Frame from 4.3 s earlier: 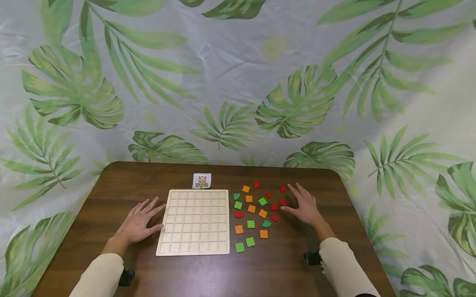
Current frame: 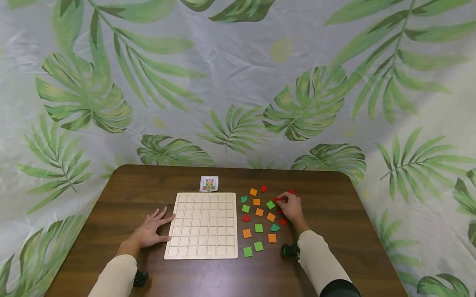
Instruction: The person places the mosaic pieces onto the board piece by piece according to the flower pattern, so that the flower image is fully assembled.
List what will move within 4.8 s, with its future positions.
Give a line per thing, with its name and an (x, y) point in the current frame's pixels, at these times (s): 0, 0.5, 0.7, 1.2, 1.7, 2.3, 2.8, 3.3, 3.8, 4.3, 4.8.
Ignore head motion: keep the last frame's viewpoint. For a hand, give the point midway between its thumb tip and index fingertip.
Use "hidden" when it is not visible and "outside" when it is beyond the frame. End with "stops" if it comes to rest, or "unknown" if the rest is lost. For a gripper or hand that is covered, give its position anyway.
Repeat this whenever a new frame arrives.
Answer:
red triangle mosaic piece: (278, 200) (268, 197) (262, 198) (238, 195) (219, 200) (206, 203) stops
right hand: (280, 200) (270, 197) (263, 196) (240, 195) (224, 200) (211, 202) stops

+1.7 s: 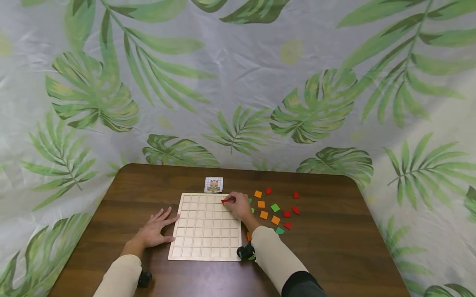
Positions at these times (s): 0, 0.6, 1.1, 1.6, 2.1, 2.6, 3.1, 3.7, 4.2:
red triangle mosaic piece: (224, 201) (211, 204) stops
right hand: (228, 201) (215, 204) (214, 204) (213, 204) (212, 206) (213, 205) (213, 205) (214, 203) (237, 203)

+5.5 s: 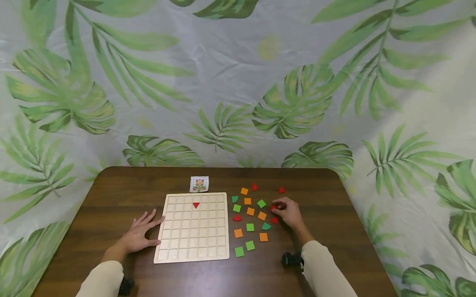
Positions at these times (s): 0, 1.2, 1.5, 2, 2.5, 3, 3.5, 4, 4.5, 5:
red quarter-circle mosaic piece: (274, 210) (274, 208) (274, 208) (276, 209) (272, 208) (259, 204) (243, 204) (224, 202) (214, 202) (207, 204)
right hand: (275, 205) (275, 208) (275, 209) (275, 209) (271, 207) (260, 203) (245, 204) (228, 202) (217, 201) (210, 203)

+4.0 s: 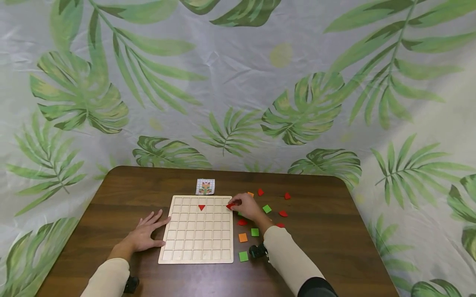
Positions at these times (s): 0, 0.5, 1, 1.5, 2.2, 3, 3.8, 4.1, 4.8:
red quarter-circle mosaic piece: (230, 205) (220, 205) (213, 206) (210, 208) stops
right hand: (233, 206) (223, 204) (216, 206) (213, 205) (212, 206) (212, 207) (240, 202) (255, 203) (283, 208)

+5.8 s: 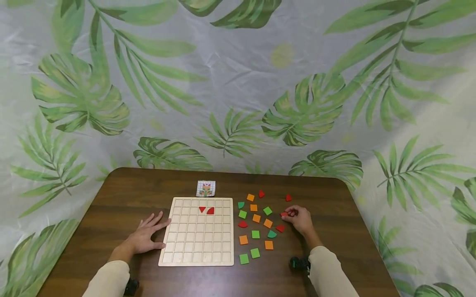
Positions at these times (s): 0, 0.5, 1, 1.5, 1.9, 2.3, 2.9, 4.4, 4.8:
red quarter-circle mosaic piece: (285, 214) (284, 214) (285, 214) (286, 213) (280, 211) (270, 207) (251, 203) (211, 204) (199, 205)
right hand: (287, 213) (287, 214) (284, 214) (285, 213) (279, 211) (269, 207) (250, 203) (215, 203) (204, 204)

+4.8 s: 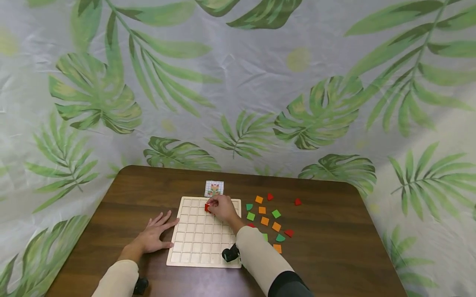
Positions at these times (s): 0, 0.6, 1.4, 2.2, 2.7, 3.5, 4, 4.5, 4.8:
right hand: (212, 205) (207, 206) (204, 209) (204, 209) (203, 211) (240, 206) (261, 210) (265, 210) (265, 209)

